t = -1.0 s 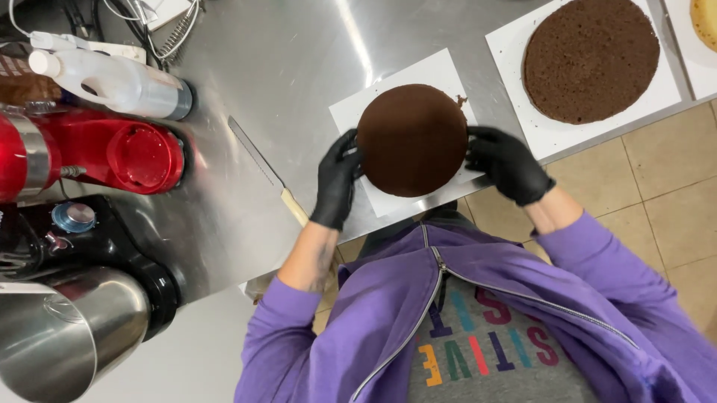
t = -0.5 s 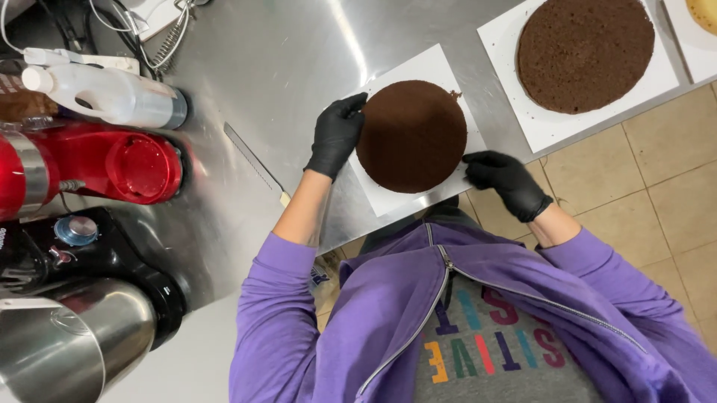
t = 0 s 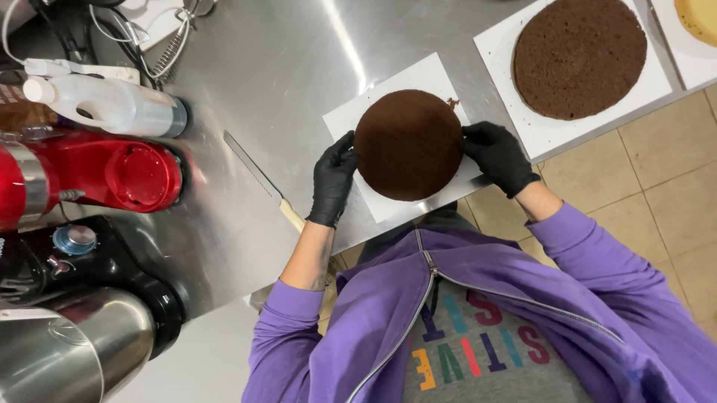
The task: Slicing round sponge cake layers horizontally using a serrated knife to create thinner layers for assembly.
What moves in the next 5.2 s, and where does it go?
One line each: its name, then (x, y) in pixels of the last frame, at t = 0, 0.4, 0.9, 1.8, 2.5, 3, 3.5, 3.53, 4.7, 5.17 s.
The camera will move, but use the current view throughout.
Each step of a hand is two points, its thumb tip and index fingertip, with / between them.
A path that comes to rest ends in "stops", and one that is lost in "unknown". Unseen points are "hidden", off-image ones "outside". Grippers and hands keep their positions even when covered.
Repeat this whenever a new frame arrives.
thin chocolate sponge layer: (408, 144) (408, 145) (407, 145) (407, 145) (409, 144) (407, 139) (360, 22) (359, 24) (355, 30) (355, 30)
small chocolate cake scrap: (451, 103) (452, 103) hidden hidden (255, 226) stops
left hand: (357, 157)/(352, 133) (357, 159)/(351, 135) (341, 165)/(334, 144) (282, 222)/(269, 209) (409, 206)/(428, 163) (394, 173)/(406, 135) outside outside (357, 178)/(349, 162) (364, 174)/(357, 157)
right hand: (463, 146)/(463, 134) (460, 110)/(454, 91) (457, 96)/(455, 96) (459, 139)/(452, 127) (485, 159)/(475, 140) (485, 158)/(476, 140) (487, 169)/(485, 146) (488, 170)/(485, 147) (491, 154)/(491, 132) (500, 149)/(497, 129)

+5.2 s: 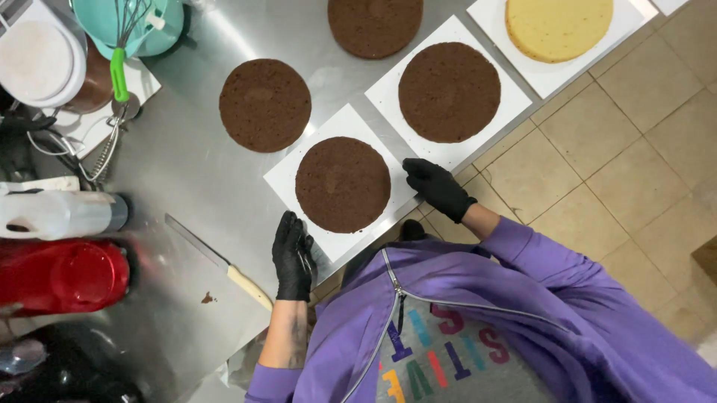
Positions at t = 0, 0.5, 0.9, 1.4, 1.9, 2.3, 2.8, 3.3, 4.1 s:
left hand: (295, 227)/(289, 213) (286, 222)/(276, 205) (385, 204)/(376, 181) (436, 163)/(406, 105) (434, 164)/(412, 111) (439, 163)/(415, 111) (556, 191)/(561, 156) (623, 281)/(616, 273) (593, 233)/(649, 211)
right hand: (409, 179)/(404, 163) (474, 109)/(476, 87) (479, 66)/(480, 51) (472, 56)/(470, 45) (467, 60)/(466, 48) (448, 91)/(443, 74) outside outside (396, 72)/(389, 54)

